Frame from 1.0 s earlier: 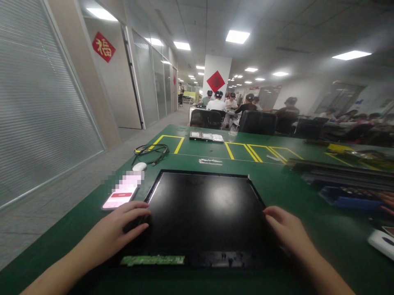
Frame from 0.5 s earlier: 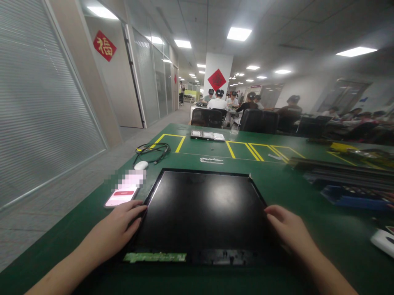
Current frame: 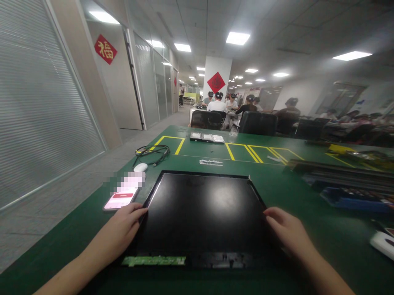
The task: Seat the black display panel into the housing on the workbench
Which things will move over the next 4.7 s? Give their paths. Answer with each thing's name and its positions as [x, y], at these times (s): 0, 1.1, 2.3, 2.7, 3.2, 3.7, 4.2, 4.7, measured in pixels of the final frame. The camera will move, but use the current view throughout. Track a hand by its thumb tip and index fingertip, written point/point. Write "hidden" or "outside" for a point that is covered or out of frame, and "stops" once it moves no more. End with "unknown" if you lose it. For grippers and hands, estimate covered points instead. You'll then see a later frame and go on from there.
black display panel: [205, 211] [204, 210] [202, 208] [203, 209] [202, 208] [202, 208] [201, 208] [204, 201]
left hand: [138, 219]/[149, 211] [139, 216]/[150, 208] [144, 207]/[146, 197] [150, 212]/[148, 198] [149, 210]/[149, 196] [147, 213]/[149, 197] [141, 213]/[146, 193] [143, 210]/[139, 189]
right hand: [268, 216]/[263, 217] [269, 214]/[264, 216] [269, 216]/[262, 213] [269, 216]/[262, 212] [268, 216]/[262, 212] [268, 217]/[262, 214] [268, 216]/[262, 210] [269, 208]/[266, 206]

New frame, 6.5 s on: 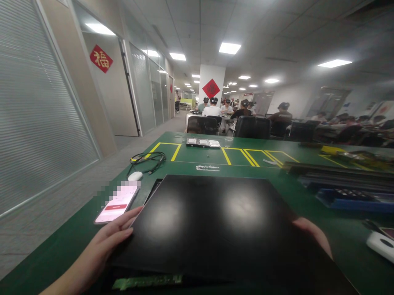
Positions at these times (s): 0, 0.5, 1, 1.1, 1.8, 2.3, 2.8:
black display panel: [217, 221] [276, 207] [298, 214] [297, 213] [288, 208] stops
left hand: [135, 220]/[143, 207] [142, 243]/[153, 221] [143, 244]/[157, 231] [143, 245]/[157, 232] [143, 248]/[157, 236] stops
right hand: [292, 221]/[292, 226] [311, 221]/[316, 220] [312, 222]/[321, 218] [309, 220]/[317, 216] [294, 216]/[298, 213] [291, 213]/[296, 212] [291, 214]/[296, 212]

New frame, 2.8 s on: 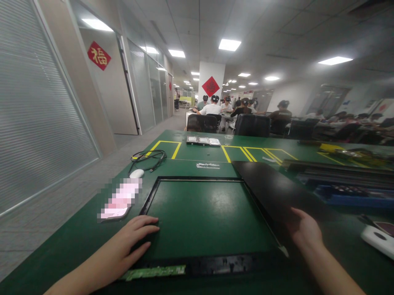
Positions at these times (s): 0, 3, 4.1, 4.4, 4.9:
black display panel: [285, 203] [192, 207] [198, 209] [199, 210] [199, 212]
right hand: [289, 209]/[294, 207] [269, 213]/[263, 201] [267, 211]/[267, 206] [267, 211]/[267, 207] [264, 216]/[262, 214]

